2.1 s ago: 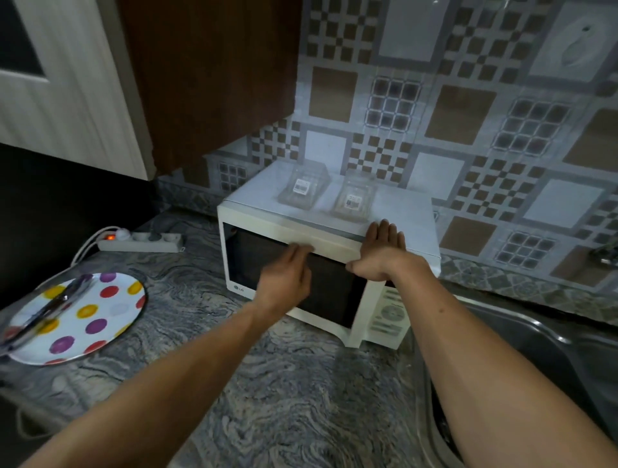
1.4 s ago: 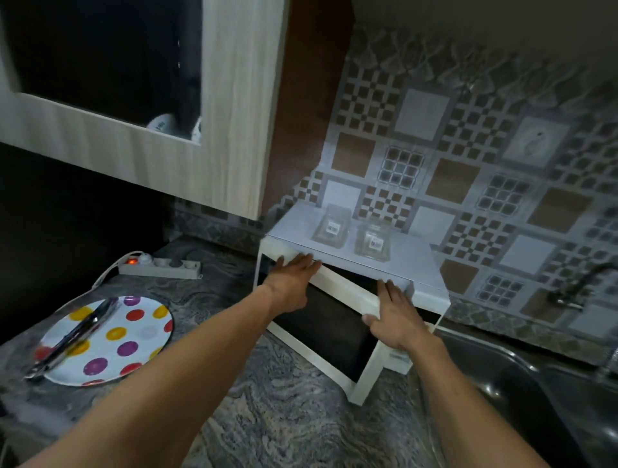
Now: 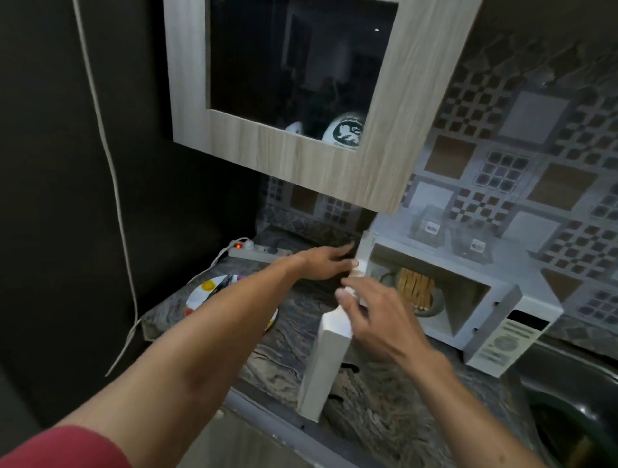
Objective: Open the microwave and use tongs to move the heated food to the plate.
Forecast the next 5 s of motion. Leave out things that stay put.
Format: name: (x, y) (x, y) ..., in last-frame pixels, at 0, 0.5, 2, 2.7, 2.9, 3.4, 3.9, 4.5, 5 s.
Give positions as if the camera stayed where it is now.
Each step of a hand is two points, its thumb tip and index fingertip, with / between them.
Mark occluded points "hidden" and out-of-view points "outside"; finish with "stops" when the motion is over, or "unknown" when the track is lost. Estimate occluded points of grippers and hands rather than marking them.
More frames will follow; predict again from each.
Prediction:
white microwave door: (333, 333) (339, 309) stops
polka-dot plate: (217, 294) (217, 294) (244, 324) (216, 420) outside outside outside (400, 388) (399, 374)
left hand: (360, 264)/(353, 245) (214, 273)/(205, 271) (210, 289)/(212, 299) (161, 369)/(164, 390) (173, 415)/(173, 440) outside (370, 401)/(363, 416) (362, 338)/(360, 351) (363, 337)/(355, 349)
right hand: (339, 290)/(340, 279) (266, 279)/(275, 282) (289, 338)/(284, 334) (281, 437)/(274, 430) outside outside outside (458, 413)/(446, 409) (455, 381)/(445, 382)

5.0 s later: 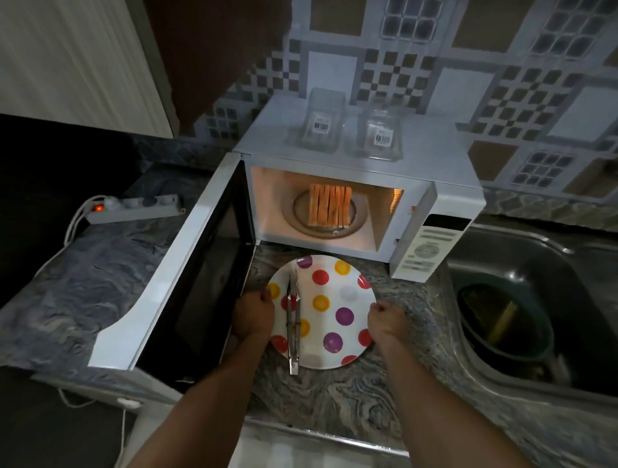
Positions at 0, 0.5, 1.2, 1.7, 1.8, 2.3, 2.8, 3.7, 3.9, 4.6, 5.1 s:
metal tongs: (294, 318) (294, 318) (312, 312) (327, 276) (327, 271) (338, 261) (362, 268) (348, 249) (354, 238) (352, 227) (356, 222)
left hand: (267, 288)/(264, 301) (271, 289)/(262, 300) (304, 274)/(284, 284) (319, 266)/(313, 268) (317, 260)/(314, 262) (316, 232)/(312, 237) (349, 240)/(344, 250) (290, 301)/(263, 282) stops
right hand: (377, 306)/(369, 307) (375, 302)/(375, 303) (304, 331)/(318, 322) (326, 309)/(330, 305) (322, 303)/(330, 304) (342, 293)/(344, 293) (377, 280)/(364, 307) (349, 266)/(358, 288) (353, 253)/(363, 271) (348, 238)/(365, 248) (350, 235)/(364, 248)

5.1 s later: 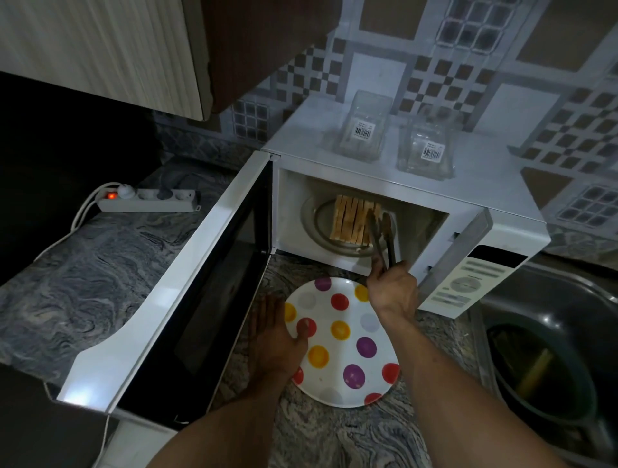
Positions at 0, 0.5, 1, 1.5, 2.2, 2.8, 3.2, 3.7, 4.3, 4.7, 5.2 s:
metal tongs: (382, 241) (380, 246) (384, 234) (396, 279) (395, 364) (408, 288) (385, 243) (374, 241) (375, 237) (383, 261) (367, 359)
pair of bread slices: (372, 222) (372, 222) (376, 222) (385, 255) (377, 332) stops
pair of bread slices: (356, 220) (356, 220) (356, 220) (356, 220) (356, 220) (356, 220) (356, 220) (356, 220) (366, 220) (373, 232) (348, 318)
right hand: (379, 256)/(392, 272) (377, 259)/(392, 272) (379, 251)/(390, 259) (404, 302)/(420, 313) (404, 393)/(422, 401) (412, 312)/(432, 322) (384, 258)/(399, 272) (374, 256)/(389, 269) (376, 250)/(388, 262) (389, 282)/(405, 293) (374, 388)/(394, 387)

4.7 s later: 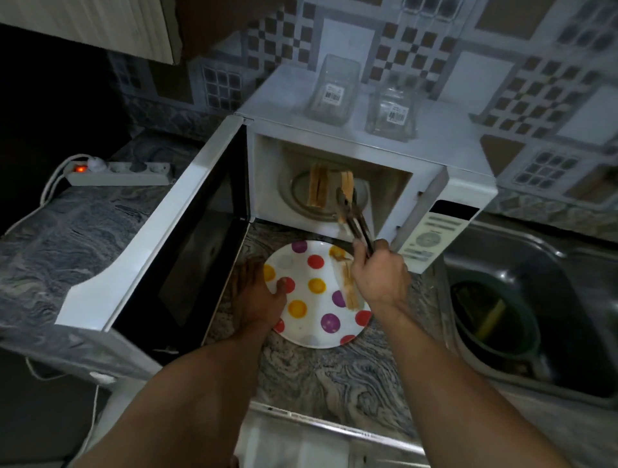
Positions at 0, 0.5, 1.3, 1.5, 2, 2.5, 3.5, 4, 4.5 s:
metal tongs: (354, 220) (341, 308) (352, 318) (353, 317) (337, 308) (339, 219) (330, 198) (341, 217) (337, 298)
pair of bread slices: (346, 195) (323, 274) (334, 284) stops
bread slice: (322, 186) (322, 186) (322, 186) (322, 186) (322, 186) (322, 186) (326, 184) (329, 186) (314, 270)
right hand: (360, 238)/(374, 249) (347, 330)/(365, 330) (355, 341)/(374, 342) (358, 340)/(376, 342) (341, 326)/(360, 327) (339, 237)/(354, 251) (329, 211)/(336, 222) (341, 227)/(352, 242) (345, 315)/(359, 315)

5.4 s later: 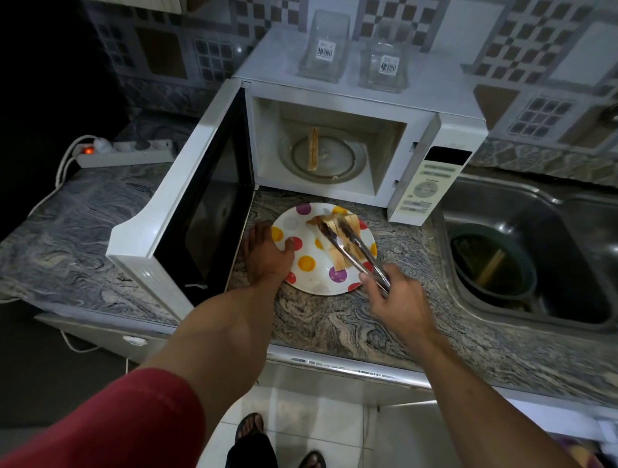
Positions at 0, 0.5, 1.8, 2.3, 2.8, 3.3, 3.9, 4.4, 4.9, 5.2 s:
metal tongs: (354, 253) (339, 260) (331, 165) (321, 224) (345, 266) (345, 261) (330, 268) (329, 249) (322, 236) (322, 228)
bread slice: (313, 149) (313, 149) (317, 144) (298, 198) (319, 240) (318, 241) (325, 239) stops
left hand: (290, 243)/(270, 227) (275, 240)/(267, 225) (271, 240)/(269, 230) (272, 244)/(269, 233) (272, 243)/(265, 228) (271, 241)/(266, 229) (271, 244)/(266, 229) (264, 225)/(264, 222) (307, 218)/(320, 221) (319, 225)/(326, 226)
right hand: (364, 272)/(378, 270) (347, 273)/(361, 276) (326, 165)/(334, 178) (328, 234)/(343, 237) (350, 282)/(363, 282) (352, 277)/(366, 271) (335, 280)/(349, 278) (337, 265)/(345, 268) (332, 262)/(335, 271) (334, 255)/(335, 260)

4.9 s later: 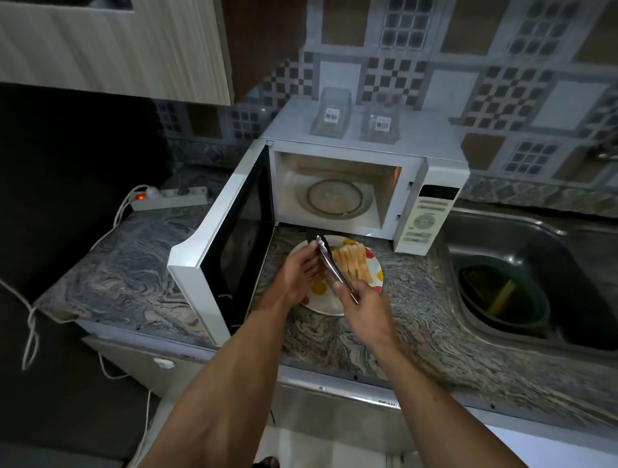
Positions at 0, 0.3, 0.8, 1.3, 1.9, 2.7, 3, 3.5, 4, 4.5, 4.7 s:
polka-dot plate: (334, 275) (334, 275) (334, 275) (334, 275) (334, 275) (335, 276) (336, 275) (345, 288) (330, 353) (203, 456) (147, 464)
metal tongs: (335, 268) (335, 260) (351, 296) (330, 285) (327, 297) (298, 313) stops
left hand: (318, 246)/(330, 249) (329, 251)/(334, 252) (329, 263)/(334, 265) (319, 258)/(315, 263) (305, 262)/(305, 268) (290, 274)/(278, 277) (291, 274)/(288, 274) (296, 289)/(297, 289) (267, 353)/(265, 353) outside outside
right hand: (339, 282)/(343, 291) (340, 275)/(343, 281) (345, 247)/(344, 260) (321, 289)/(330, 287) (322, 275)/(331, 278) (373, 254)/(378, 266) (376, 258)/(377, 267) (390, 266)/(388, 270) (383, 324)/(381, 337) (271, 415)/(268, 417) (221, 411)/(223, 409)

